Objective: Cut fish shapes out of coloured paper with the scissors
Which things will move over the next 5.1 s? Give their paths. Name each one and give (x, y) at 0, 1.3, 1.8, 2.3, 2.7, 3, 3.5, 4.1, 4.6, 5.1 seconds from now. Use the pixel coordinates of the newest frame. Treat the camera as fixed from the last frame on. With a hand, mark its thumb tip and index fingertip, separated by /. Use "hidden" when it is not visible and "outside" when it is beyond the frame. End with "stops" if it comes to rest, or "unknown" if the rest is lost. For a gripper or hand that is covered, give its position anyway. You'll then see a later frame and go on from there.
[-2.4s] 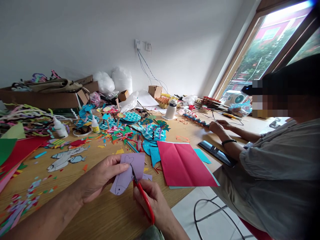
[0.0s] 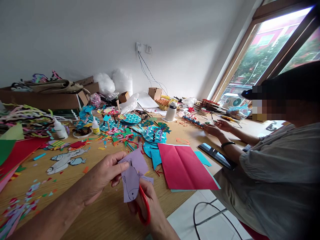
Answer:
red-handled scissors: (142, 198) (146, 206) (145, 207) (145, 205) (145, 204) (145, 203) (144, 199) stops
purple paper with fish drawing: (133, 174) (138, 174) (138, 176) (137, 178) (136, 181) (136, 182) (131, 185) (127, 187) (124, 189) (120, 186)
left hand: (133, 163)/(134, 166) (137, 165)/(137, 172) (136, 165)/(135, 173) (136, 166)/(137, 173) (136, 165)/(134, 174) (137, 167)/(134, 176) (138, 168)/(135, 177) (135, 168)/(131, 179) (135, 170)/(129, 180) (135, 168)/(129, 177)
right hand: (131, 180)/(121, 202) (139, 187)/(125, 198) (134, 184)/(122, 197) unknown

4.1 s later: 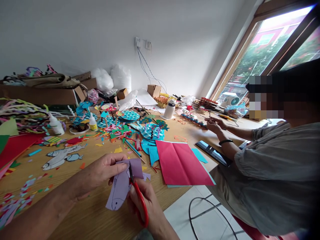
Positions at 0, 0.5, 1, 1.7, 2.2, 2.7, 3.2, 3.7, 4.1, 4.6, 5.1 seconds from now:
red-handled scissors: (138, 193) (138, 193) (140, 193) (140, 194) (140, 194) (139, 195) (147, 179) (138, 181) (134, 185) (135, 187) (136, 188)
purple paper with fish drawing: (123, 182) (120, 184) (116, 181) (118, 182) (117, 183) (115, 179) (131, 158) (122, 155) (115, 155) stops
left hand: (132, 164)/(127, 175) (132, 166)/(126, 176) (131, 164)/(126, 173) (134, 164)/(130, 172) (133, 166)/(130, 174) (130, 166)/(126, 173) (121, 151)/(130, 154) (133, 158)/(133, 163) (129, 155)/(125, 163) (128, 158)/(126, 165) (128, 159)/(127, 165)
right hand: (131, 185)/(133, 201) (131, 184)/(134, 200) (130, 185)/(135, 201) (133, 186)/(135, 200) (133, 187)/(137, 201) (128, 189)/(138, 204) (142, 169)/(138, 188) (134, 168)/(129, 186) (128, 174)/(123, 191) (128, 177)/(123, 192) (130, 178)/(126, 195)

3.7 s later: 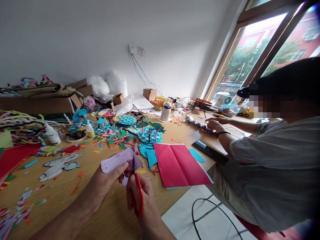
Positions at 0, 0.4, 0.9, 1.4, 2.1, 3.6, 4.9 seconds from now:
red-handled scissors: (137, 185) (132, 189) (134, 191) (135, 192) (136, 195) (136, 196) (140, 196)
purple paper with fish drawing: (120, 161) (113, 161) (114, 162) (114, 162) (115, 161) (115, 159) (116, 174)
left hand: (131, 163)/(131, 167) (127, 160)/(123, 168) (126, 163)/(124, 170) (126, 163)/(125, 170) (126, 164)/(125, 171) (126, 164)/(125, 170) (121, 165)/(121, 169)
right hand: (132, 173)/(128, 191) (127, 178)/(123, 196) (126, 181)/(122, 197) (128, 182)/(126, 200) (129, 186)/(127, 203) (129, 188)/(129, 205) (131, 193)/(139, 204)

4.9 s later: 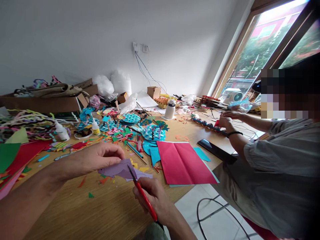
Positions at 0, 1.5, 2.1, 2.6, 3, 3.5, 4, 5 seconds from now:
purple paper with fish drawing: (118, 170) (121, 176) (123, 178) (123, 178) (122, 178) (124, 179) (124, 179) (117, 183)
left hand: (123, 161)/(124, 165) (130, 162)/(129, 168) (132, 162)/(130, 169) (133, 163)/(132, 170) (132, 163)/(131, 170) (134, 163)/(132, 172) (133, 163)/(131, 172) (129, 166)/(126, 173)
right hand: (133, 189)/(140, 200) (131, 180)/(126, 196) (132, 182)/(130, 200) (132, 181)/(131, 200) (132, 183)/(133, 200) (132, 182)/(131, 200) (133, 182)/(133, 200) (131, 186)/(134, 204)

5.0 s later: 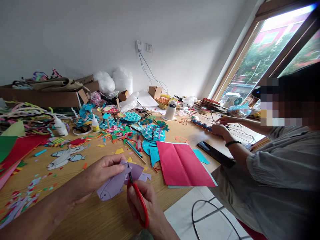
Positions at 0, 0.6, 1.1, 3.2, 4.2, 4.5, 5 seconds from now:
red-handled scissors: (138, 197) (138, 196) (139, 196) (137, 160) (138, 199) (137, 195) (136, 194)
purple paper with fish drawing: (117, 181) (119, 183) (119, 183) (110, 178) (116, 150) stops
left hand: (130, 165)/(126, 172) (132, 166)/(128, 173) (132, 166)/(128, 174) (123, 171)/(126, 166) (126, 154)/(127, 160) (127, 154)/(129, 159) (129, 155)/(130, 159)
right hand: (131, 185)/(133, 204) (131, 184)/(130, 201) (131, 186)/(132, 205) (122, 168)/(131, 164) (133, 183)/(127, 203) (132, 181)/(125, 201) (133, 179)/(125, 200)

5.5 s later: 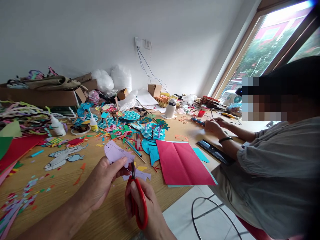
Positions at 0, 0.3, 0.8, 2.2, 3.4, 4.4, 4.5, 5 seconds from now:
red-handled scissors: (137, 193) (139, 192) (140, 191) (140, 196) (141, 197) stops
left hand: (130, 157)/(132, 159) (132, 157)/(133, 158) (134, 158)/(136, 159) (128, 161)/(130, 164) (130, 162)/(133, 166) (133, 162)/(135, 167) stops
right hand: (132, 180)/(126, 197) (133, 179)/(128, 195) (135, 178)/(132, 194) (132, 184)/(134, 203) (132, 185)/(138, 205) stops

